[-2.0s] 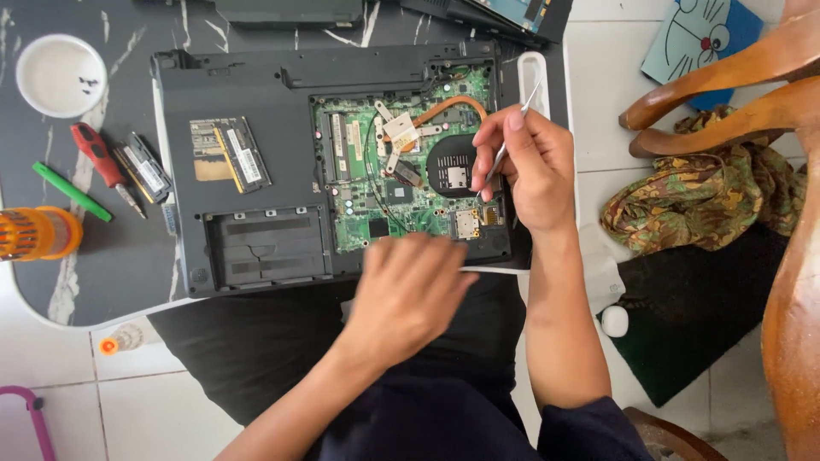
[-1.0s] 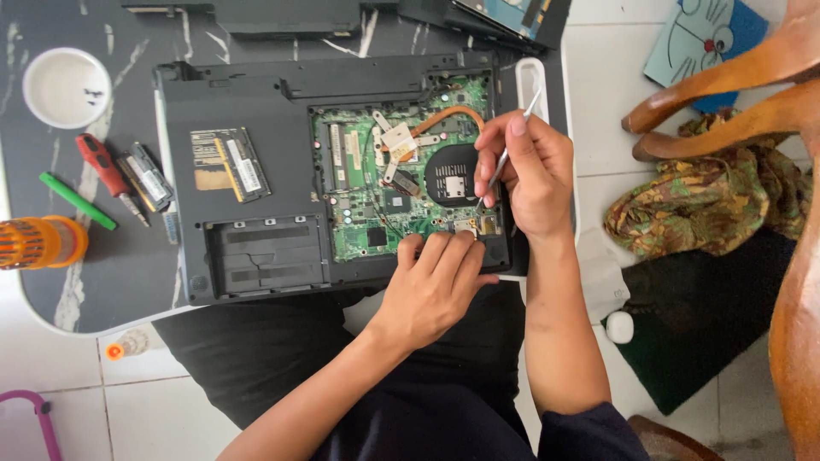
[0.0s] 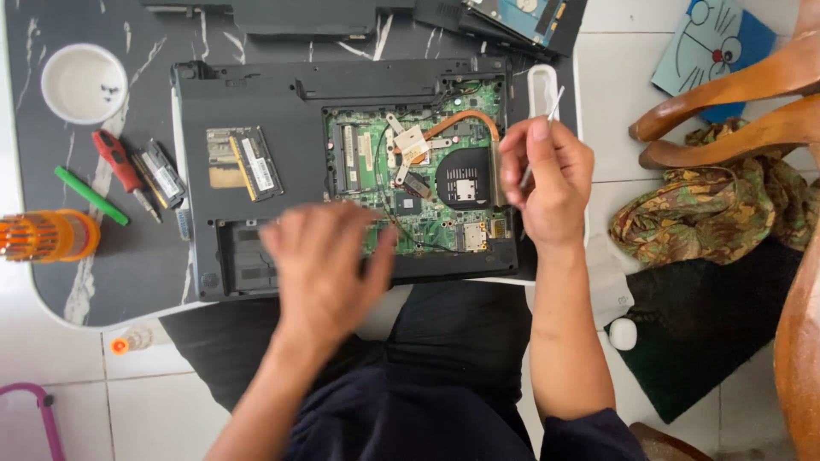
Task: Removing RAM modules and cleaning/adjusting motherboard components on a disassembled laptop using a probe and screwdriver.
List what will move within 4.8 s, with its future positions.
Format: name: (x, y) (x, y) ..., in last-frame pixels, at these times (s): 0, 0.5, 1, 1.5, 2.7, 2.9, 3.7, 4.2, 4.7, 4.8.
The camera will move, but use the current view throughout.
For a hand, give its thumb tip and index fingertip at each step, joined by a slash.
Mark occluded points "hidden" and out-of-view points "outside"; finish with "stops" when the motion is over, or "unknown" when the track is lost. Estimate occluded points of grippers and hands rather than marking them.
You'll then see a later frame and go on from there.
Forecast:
thin silver metal probe: (539, 141) (503, 113) (447, 177) (451, 179) (445, 167) (436, 128) (443, 161) (441, 165) (438, 170) (437, 171)
left hand: (391, 229)/(376, 212) (351, 199)/(347, 187) (351, 183)/(354, 188) (353, 186)/(353, 194) (384, 194)/(384, 191) (381, 191)/(380, 190) (392, 201)/(379, 193) (394, 202)/(385, 189) stops
right hand: (542, 125)/(505, 147) (464, 121)/(463, 119) (419, 203)/(414, 183) (427, 197)/(418, 186) (415, 160)/(413, 175) (426, 139)/(417, 164) (407, 168)/(421, 169) (404, 165)/(420, 188) stops

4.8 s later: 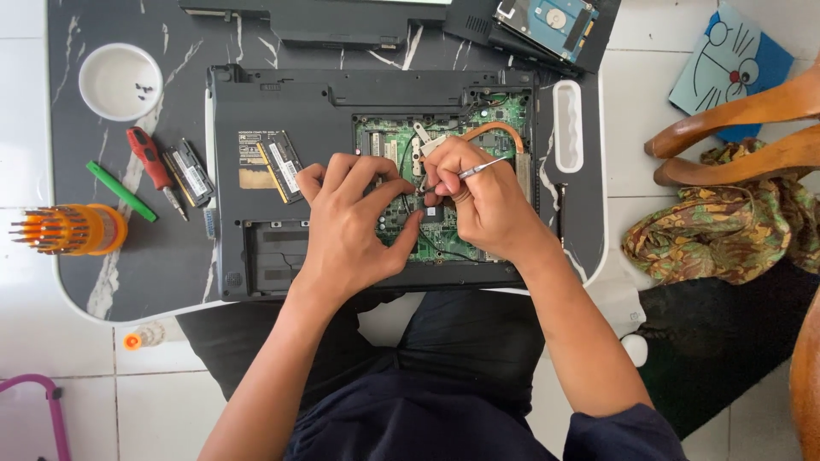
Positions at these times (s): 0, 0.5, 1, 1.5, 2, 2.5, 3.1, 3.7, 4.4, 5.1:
thin silver metal probe: (466, 174) (462, 174) (463, 172) (462, 169) (464, 171) (465, 171) (501, 143) (499, 143) stops
left hand: (417, 206)/(414, 193) (416, 206)/(413, 194) (416, 205)/(413, 192) (417, 203)/(414, 194) (416, 206)/(413, 194) (410, 199)/(413, 195) (418, 186)/(413, 189) (419, 182)/(409, 185) (418, 185)/(411, 184) (415, 195)/(397, 191)
right hand: (432, 170)/(447, 196) (431, 167)/(446, 199) (430, 167)/(447, 197) (429, 165)/(446, 196) (429, 165)/(446, 197) (432, 163)/(447, 196) (483, 146)/(491, 157) (481, 146)/(489, 155) (475, 149)/(484, 159) (470, 150)/(480, 159)

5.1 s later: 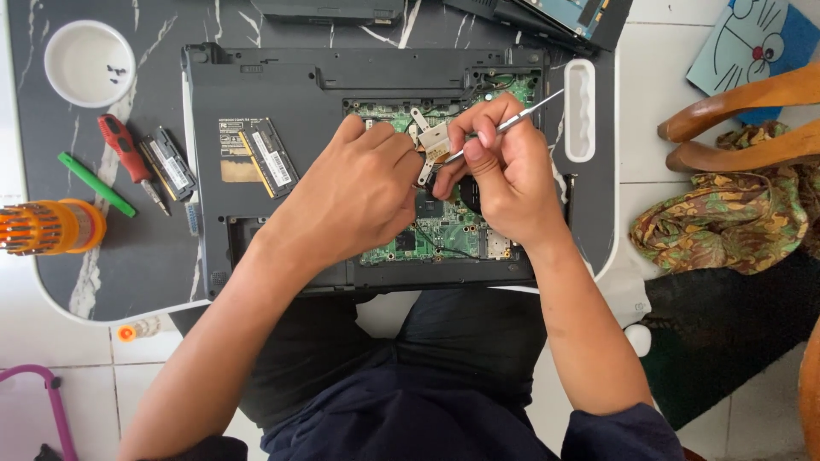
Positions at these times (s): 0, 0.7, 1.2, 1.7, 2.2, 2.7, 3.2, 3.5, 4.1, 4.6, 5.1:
thin silver metal probe: (500, 128) (499, 129) (497, 131) (471, 164) (470, 165) (435, 112) (349, 158) (338, 170) (349, 186) (341, 183) (346, 188)
left hand: (411, 182)/(391, 177) (414, 183)/(393, 178) (413, 180)/(398, 181) (388, 200)/(397, 173) (386, 201)/(387, 172) (378, 204)/(370, 165) (326, 151)/(322, 103) (311, 176)/(319, 157) (322, 204)/(330, 175) (316, 196)/(319, 180) (320, 202)/(324, 181)
right hand: (473, 134)/(484, 145) (472, 137)/(480, 149) (469, 140)/(476, 155) (450, 175)/(458, 185) (442, 166)/(450, 186) (415, 139)/(417, 154) (367, 164)/(359, 165) (371, 178)/(354, 165) (421, 202)/(407, 180) (425, 192)/(412, 176) (428, 197)/(410, 177)

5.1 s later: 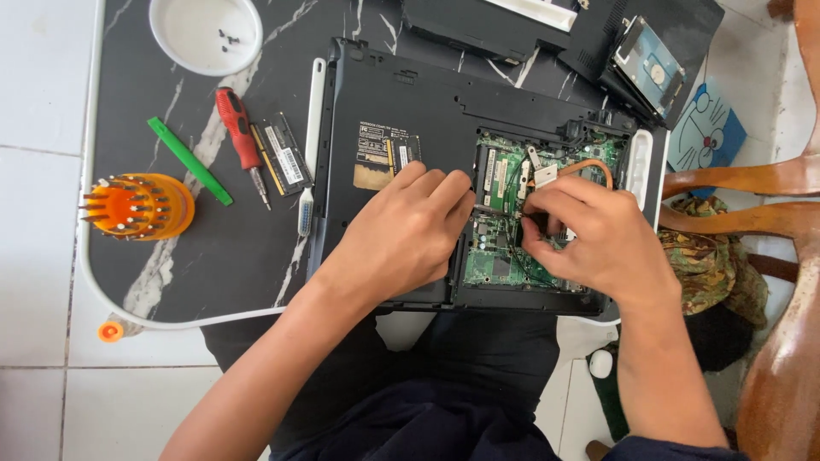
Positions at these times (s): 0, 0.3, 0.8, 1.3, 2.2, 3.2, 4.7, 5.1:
thin silver metal probe: (482, 210) (482, 209) (478, 210) (464, 211) (477, 209) (482, 213) (489, 214) (505, 210)
left hand: (446, 219)/(457, 199) (449, 216)/(456, 202) (444, 223)/(460, 195) (438, 207)/(453, 202) (457, 205)/(471, 199) (460, 211)/(475, 200) (466, 209)/(479, 202) (482, 207)/(500, 198)
right hand: (536, 225)/(531, 206) (534, 224)/(530, 212) (523, 229)/(526, 221) (505, 217)/(505, 217) (508, 218)/(519, 222) (541, 229)/(534, 229) (556, 230)/(557, 213) (560, 229)/(560, 227)

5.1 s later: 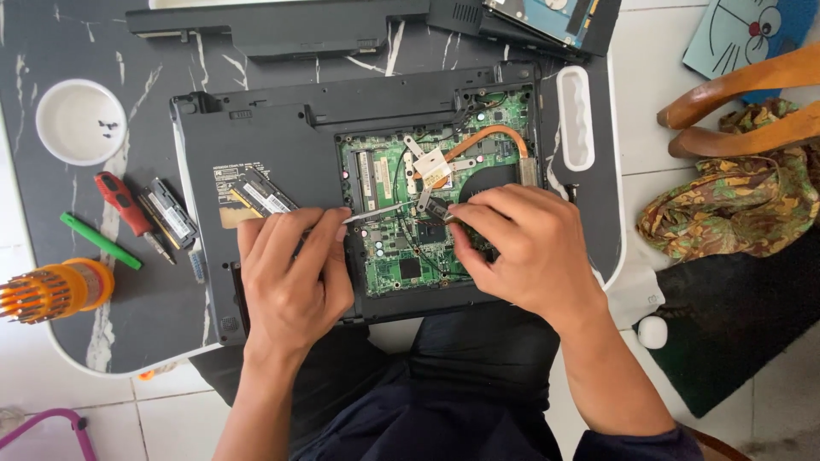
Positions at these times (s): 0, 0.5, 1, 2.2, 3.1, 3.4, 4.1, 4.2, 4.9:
thin silver metal probe: (361, 215) (351, 220) (417, 195) (503, 140) (512, 122) (579, 134) (599, 120) stops
left hand: (331, 218)/(349, 204) (327, 237)/(341, 218) (387, 212)/(402, 198) (408, 261)/(412, 233) (404, 260)/(403, 229) (401, 252)/(388, 212) (396, 252)/(385, 211) (395, 251)/(384, 215) (346, 263)/(324, 218)
right hand: (457, 218)/(455, 215) (486, 186)/(473, 164) (462, 191)/(441, 184) (516, 111)/(506, 89) (507, 109)/(500, 104) (627, 103)/(600, 96) (633, 88)/(619, 87) (629, 85)/(615, 84) (621, 82)/(608, 83)

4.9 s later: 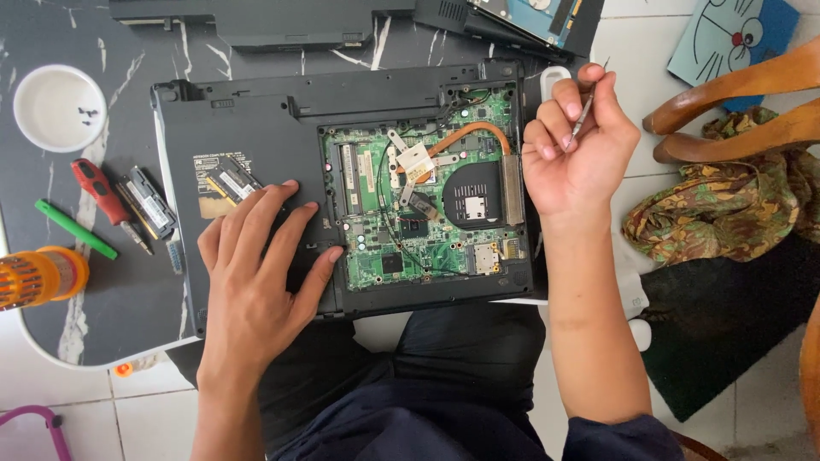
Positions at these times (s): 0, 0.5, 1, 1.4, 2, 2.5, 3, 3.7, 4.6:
thin silver metal probe: (584, 111) (585, 107) (549, 107) (495, 113) (436, 126) (475, 116) (435, 164) (416, 167) (410, 182)
left hand: (336, 254)/(314, 208) (331, 250)/(314, 209) (410, 255)/(407, 211) (409, 261)/(408, 228) (102, 240)/(92, 243) (106, 206)/(96, 208) (122, 209)/(87, 188) (130, 206)/(76, 190) (133, 199)/(72, 176)
right hand: (611, 75)/(598, 76) (613, 72)/(597, 73) (603, 69)/(560, 71) (474, 121)/(480, 97) (429, 151)/(422, 115) (455, 125)/(469, 109) (408, 174)/(423, 168) (401, 180)/(427, 191) (419, 184)/(414, 195)

